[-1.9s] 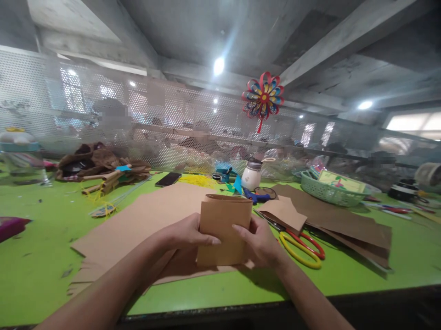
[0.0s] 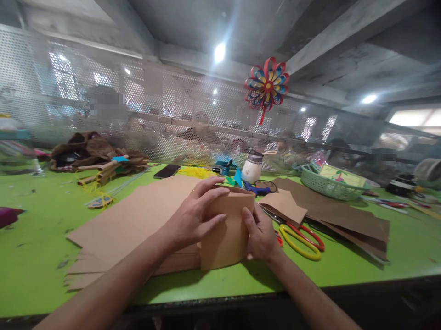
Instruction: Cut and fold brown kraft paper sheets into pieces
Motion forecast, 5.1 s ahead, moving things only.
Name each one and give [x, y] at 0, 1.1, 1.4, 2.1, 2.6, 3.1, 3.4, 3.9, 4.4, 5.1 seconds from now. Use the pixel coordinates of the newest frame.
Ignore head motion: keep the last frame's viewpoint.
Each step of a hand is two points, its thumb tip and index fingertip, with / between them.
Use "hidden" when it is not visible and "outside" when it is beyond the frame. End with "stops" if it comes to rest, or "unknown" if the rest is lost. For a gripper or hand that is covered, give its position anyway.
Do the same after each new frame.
folded brown kraft paper: [226, 230] [223, 222] [224, 221] [228, 225] stops
left hand: [223, 215]/[231, 193] [219, 205]/[224, 186] [221, 204]/[225, 187] [224, 207]/[227, 190] [222, 206]/[226, 193] [221, 208]/[229, 193] [223, 209]/[230, 195] [222, 208]/[231, 195] [224, 209]/[218, 180] [225, 209]/[221, 201]
right hand: [243, 210]/[237, 205] [229, 209]/[235, 206] [230, 211]/[235, 208] [243, 210]/[237, 217] [237, 214]/[232, 214] [248, 208]/[237, 211] [250, 205]/[240, 209] [248, 204]/[238, 206] [247, 208]/[240, 211] [232, 220]/[233, 211]

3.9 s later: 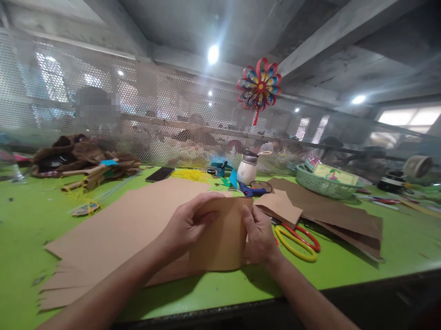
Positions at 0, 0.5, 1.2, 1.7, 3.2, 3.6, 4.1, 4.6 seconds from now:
left hand: [214, 213]/[224, 199] [217, 214]/[210, 183] [217, 213]/[214, 205] [218, 212]/[216, 204] [204, 217]/[217, 216] [205, 216]/[214, 219] [204, 215]/[212, 219] [200, 216]/[207, 219]
right hand: [242, 208]/[232, 210] [241, 212]/[235, 215] [225, 225]/[227, 215] [226, 225]/[223, 216] [228, 224]/[225, 212] [231, 220]/[228, 211] [231, 218]/[226, 209] [227, 222]/[224, 213]

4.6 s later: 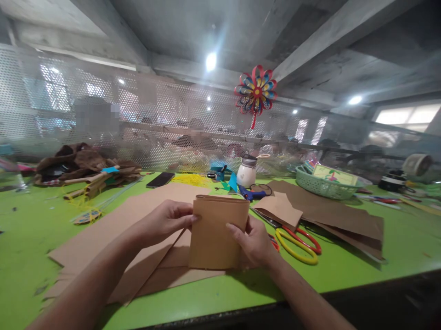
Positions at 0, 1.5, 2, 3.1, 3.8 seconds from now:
left hand: [200, 220]/[208, 224] [204, 228]/[211, 226] [203, 225]/[209, 227] [208, 232]/[211, 227] [206, 232]/[205, 233]
right hand: [227, 226]/[224, 217] [238, 216]/[232, 218] [233, 223]/[230, 220] [224, 238]/[220, 232] [222, 237]/[220, 233]

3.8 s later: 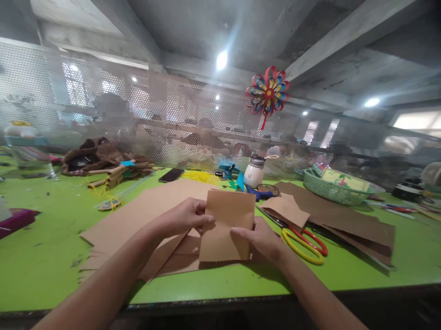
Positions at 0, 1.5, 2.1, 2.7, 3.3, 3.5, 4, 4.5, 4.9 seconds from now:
folded brown kraft paper: [227, 225] [227, 226] [223, 236] [221, 237] [226, 242] stops
left hand: [218, 224]/[216, 224] [219, 223]/[218, 222] [216, 232]/[217, 221] [205, 225]/[208, 213] [220, 242]/[219, 245] stops
right hand: [231, 230]/[229, 226] [247, 208]/[243, 212] [236, 219]/[236, 218] [221, 243]/[217, 244] [231, 247]/[227, 236] [237, 256]/[233, 236] [242, 237]/[236, 232] [239, 237]/[237, 233] [240, 243]/[238, 238]

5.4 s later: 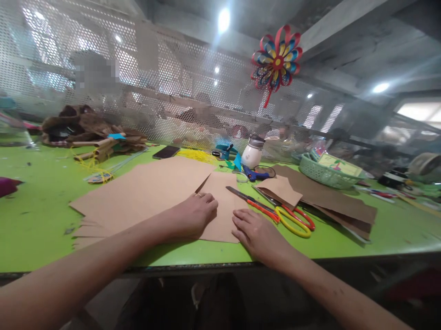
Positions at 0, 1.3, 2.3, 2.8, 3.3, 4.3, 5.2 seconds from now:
folded brown kraft paper: [222, 217] [216, 217] [214, 217] [207, 210] [206, 209] [210, 209] [205, 219]
left hand: [214, 215]/[213, 219] [211, 216]/[210, 215] [199, 219]/[203, 217] unknown
right hand: [234, 231]/[231, 222] [228, 225]/[227, 226] [229, 224]/[228, 227] [192, 246]/[193, 239] [186, 252]/[189, 242] [201, 241]/[204, 230] [256, 203]/[255, 197]

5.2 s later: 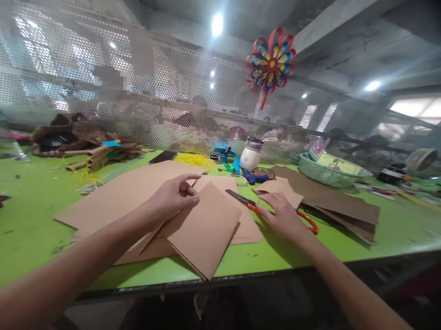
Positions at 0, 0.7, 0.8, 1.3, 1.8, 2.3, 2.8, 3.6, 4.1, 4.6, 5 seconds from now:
folded brown kraft paper: [205, 228] [209, 228] [210, 228] [212, 230] [212, 229] [214, 231] [217, 240] [222, 247] [221, 247] [221, 248] [219, 242]
red and black utility knife: [252, 205] [265, 194] [264, 194] [261, 186] [272, 195] [286, 238] [295, 280] [295, 290] [296, 299] [295, 303] [290, 292]
left hand: [202, 200]/[201, 179] [209, 204]/[220, 191] [211, 210]/[224, 193] [211, 217]/[229, 196] [214, 214]/[223, 202] [218, 207]/[223, 206] [234, 222]/[239, 214] [240, 245]/[246, 236] [240, 245]/[246, 237] [240, 246]/[244, 237] [240, 235]/[243, 233]
right hand: [257, 208]/[256, 202] [273, 207]/[267, 196] [274, 205]/[267, 194] [273, 193]/[264, 184] [277, 201]/[265, 190] [292, 247]/[278, 233] [310, 298]/[288, 270] [300, 307]/[278, 272] [306, 323]/[282, 282] [308, 328]/[283, 286] [293, 311]/[274, 276]

